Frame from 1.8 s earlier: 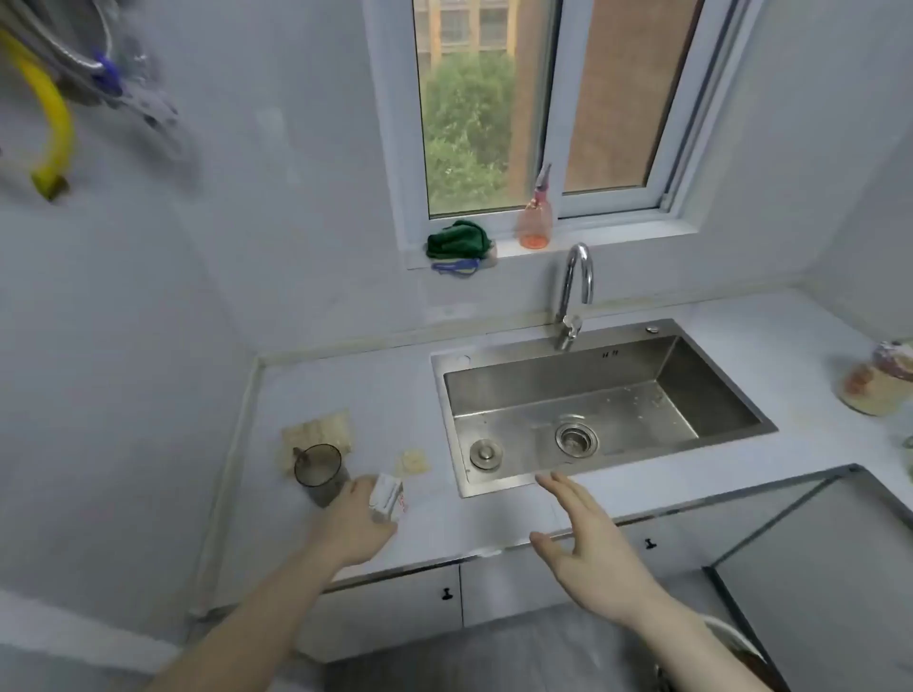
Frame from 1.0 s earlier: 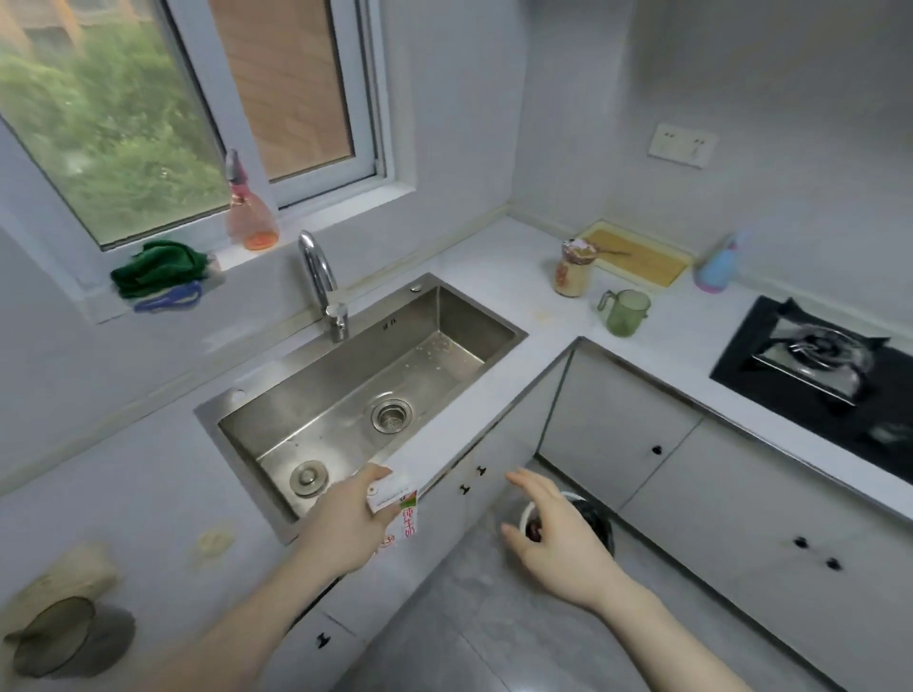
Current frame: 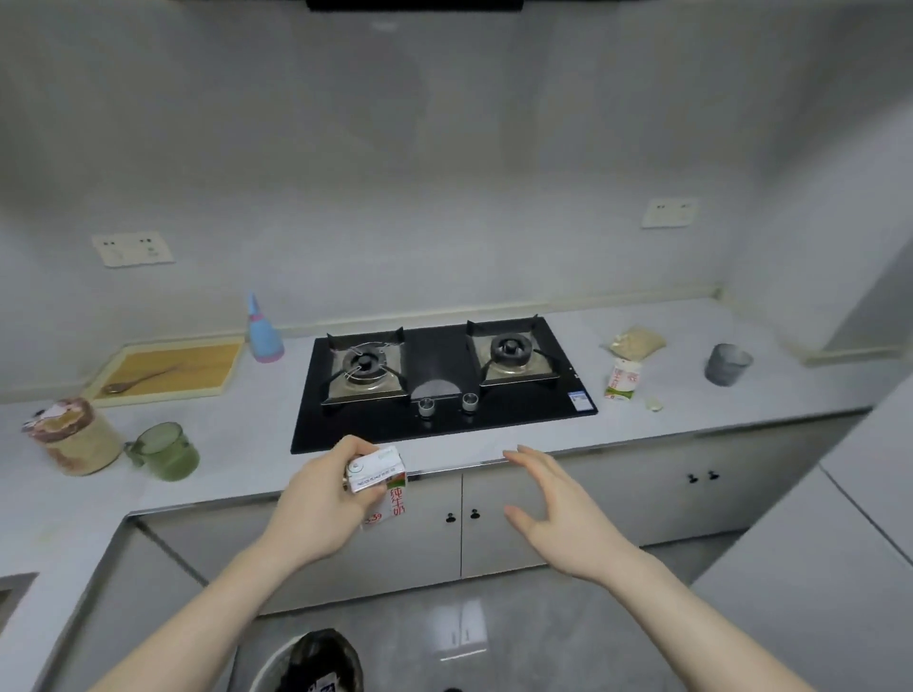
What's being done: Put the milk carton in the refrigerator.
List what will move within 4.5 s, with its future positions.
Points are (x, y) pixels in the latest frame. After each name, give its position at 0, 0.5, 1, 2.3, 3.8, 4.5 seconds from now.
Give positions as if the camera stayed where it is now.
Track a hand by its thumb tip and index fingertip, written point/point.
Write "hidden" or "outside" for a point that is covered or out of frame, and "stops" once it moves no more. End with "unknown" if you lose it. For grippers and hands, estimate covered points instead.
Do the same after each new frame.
small white milk carton: (378, 484) (497, 405) (594, 388) (663, 355) (710, 327) (691, 328)
white refrigerator door: (877, 478) (877, 478) (877, 478) (877, 478) outside outside
left hand: (381, 487)/(379, 458) (499, 409)/(502, 389) (594, 392)/(596, 372) (662, 368)/(660, 345) (705, 344)/(722, 328) (651, 352)/(668, 340)
right hand: (510, 506)/(505, 451) (605, 431)/(614, 393) (701, 403)/(709, 376) (770, 361)/(781, 341) (824, 375)/(829, 379) (744, 383)/(748, 374)

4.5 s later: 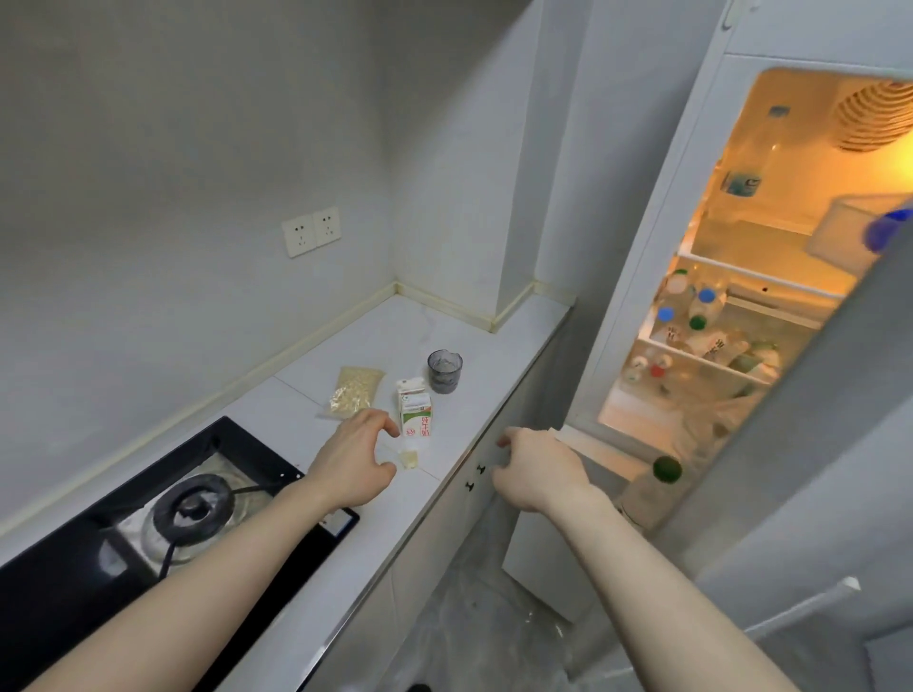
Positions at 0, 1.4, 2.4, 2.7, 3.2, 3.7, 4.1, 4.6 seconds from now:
small white milk carton: (414, 407) (418, 383) (535, 358) (608, 328) (755, 258) (823, 230) (828, 235) (830, 244)
small white milk carton: hidden (395, 410) (455, 360) (534, 338) (643, 310) (745, 269) (766, 258) (767, 237)
white refrigerator door: (799, 457) hidden outside stops
left hand: (387, 463)/(397, 433) (390, 404)/(390, 390) (456, 349)/(457, 331) (533, 320)/(537, 303) (647, 287)/(651, 272) (753, 241)/(753, 223) (776, 232)/(774, 210) (772, 220)/(771, 196)
right hand: (503, 469)/(496, 444) (437, 376)/(424, 357) (537, 361)/(538, 346) (612, 325)/(617, 308) (771, 248)/(789, 233) (841, 209)/(869, 194) (840, 231)/(889, 191) (820, 270)/(843, 250)

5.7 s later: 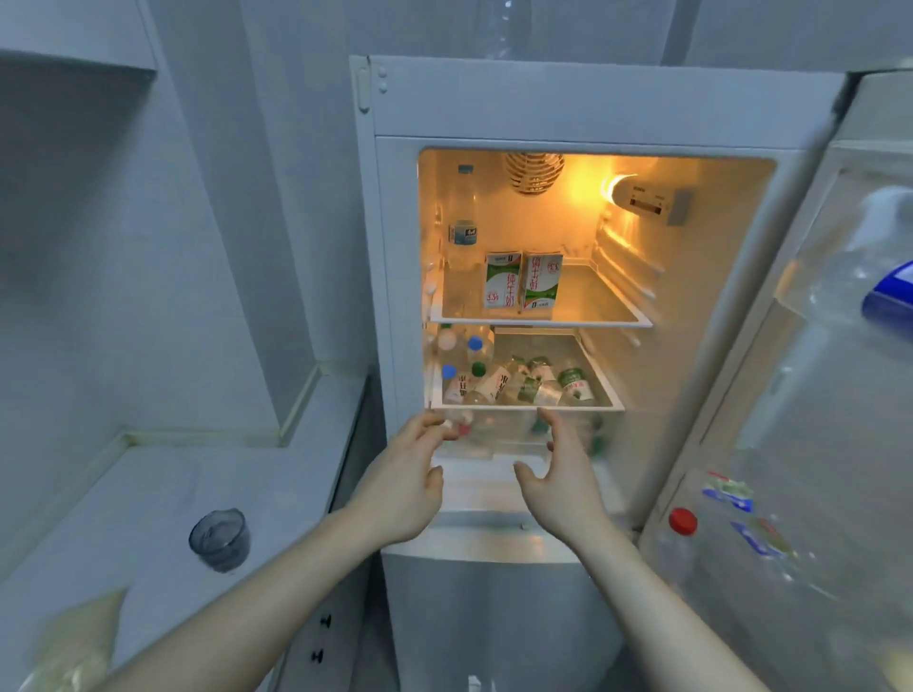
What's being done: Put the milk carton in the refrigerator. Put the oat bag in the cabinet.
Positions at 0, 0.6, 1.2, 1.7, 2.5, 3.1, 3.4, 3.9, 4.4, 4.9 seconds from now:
white refrigerator door: (806, 428) (806, 428) (894, 558) (828, 577) (656, 444) (570, 351) (550, 325) (548, 298) (512, 309) (512, 309)
left hand: (429, 468)/(457, 435) outside outside outside outside/(396, 580) (353, 434)/(337, 423) (353, 382)/(341, 369) (386, 400)/(376, 334) (353, 453)/(375, 376) outside
right hand: (518, 463)/(539, 410) outside outside outside outside (435, 614)/(417, 594) (445, 534)/(425, 515) (482, 473)/(460, 456) (458, 488)/(437, 472) (375, 581)/(354, 564)

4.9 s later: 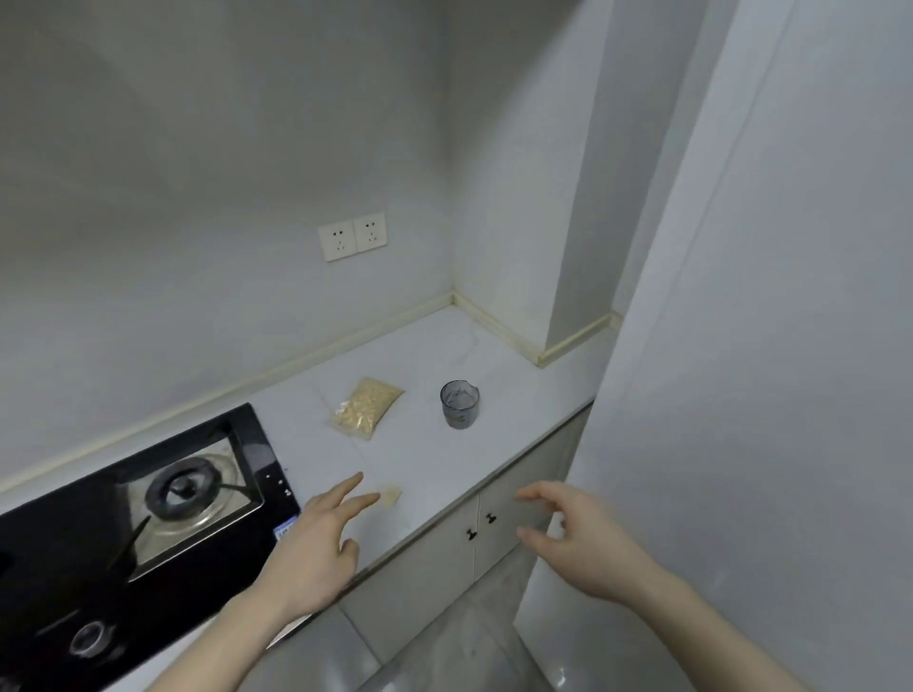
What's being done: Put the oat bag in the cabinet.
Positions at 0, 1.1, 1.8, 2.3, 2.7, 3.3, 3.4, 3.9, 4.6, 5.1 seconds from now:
clear bag of oats: (367, 407) (367, 407) (368, 402) (272, 431) (30, 605) outside outside outside outside outside
left hand: (344, 539)/(379, 490) (231, 549)/(240, 503) (204, 558)/(200, 520) (111, 637)/(113, 581) outside unknown
right hand: (520, 525)/(515, 496) (359, 454)/(350, 439) (361, 432)/(360, 437) (272, 395)/(272, 404) outside outside outside outside outside outside

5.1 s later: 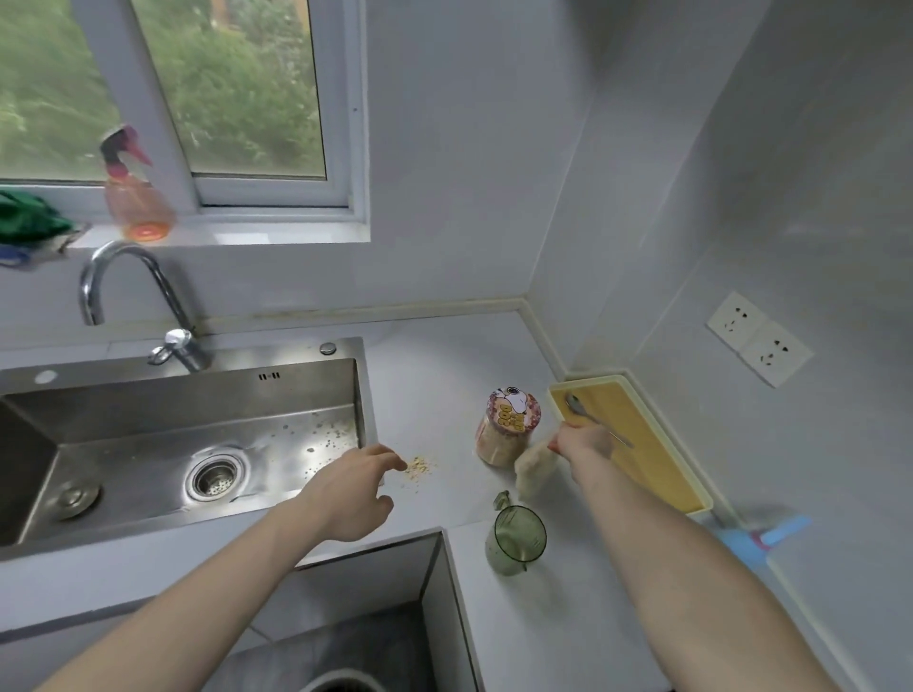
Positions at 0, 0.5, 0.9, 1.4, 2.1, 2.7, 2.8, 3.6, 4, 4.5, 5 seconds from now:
clear bag of oats: hidden hidden hidden outside outside outside outside outside outside outside (214, 534)
left hand: (381, 493)/(406, 462) (344, 502)/(369, 468) (236, 517)/(275, 482) outside outside outside outside outside outside outside (244, 465)/(231, 473)
right hand: (563, 429)/(552, 439) (539, 429)/(558, 420) (424, 476)/(424, 436) (57, 575)/(64, 510) outside outside outside outside outside (17, 681)/(89, 598) outside/(337, 680)

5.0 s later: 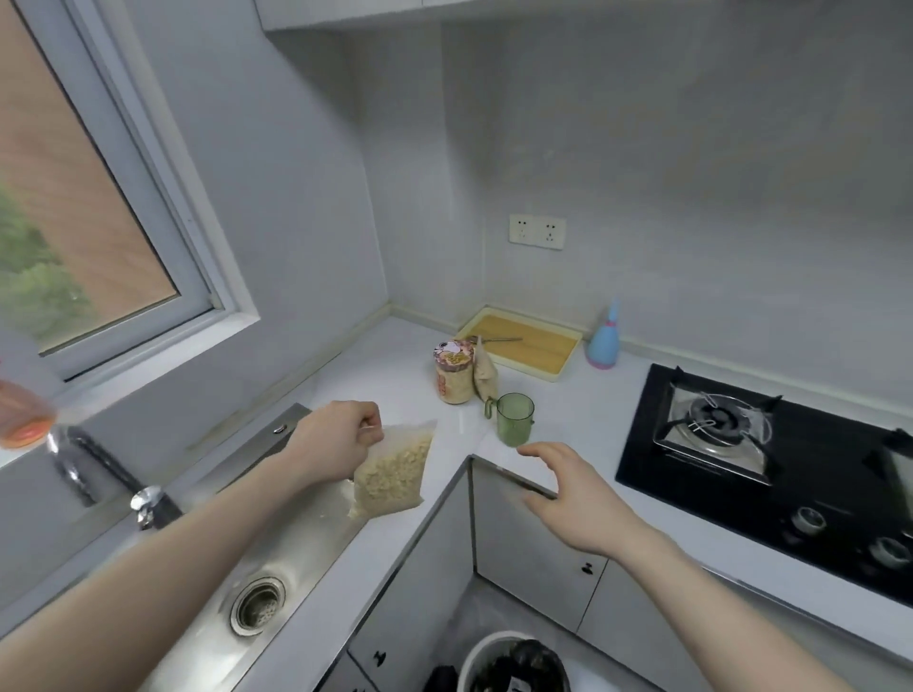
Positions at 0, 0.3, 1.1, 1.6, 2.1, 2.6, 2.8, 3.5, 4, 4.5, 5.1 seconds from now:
clear bag of oats: (391, 472) (421, 427) (455, 380) (453, 376) (451, 367) stops
white cabinet door with black knob: (428, 6) (428, 6) (428, 6) (428, 6) (428, 6) (428, 6) (428, 6) outside outside outside outside
left hand: (371, 432)/(369, 438) (403, 394)/(409, 399) (430, 366)/(440, 369) (439, 359)/(442, 354) (455, 261)/(459, 245) (433, 29)/outside outside outside outside outside outside
right hand: (524, 492)/(519, 449) (541, 448)/(538, 416) (531, 400)/(536, 379) (530, 402)/(533, 381) (515, 288)/(511, 265) (513, 47)/outside outside outside outside outside (663, 16)/outside

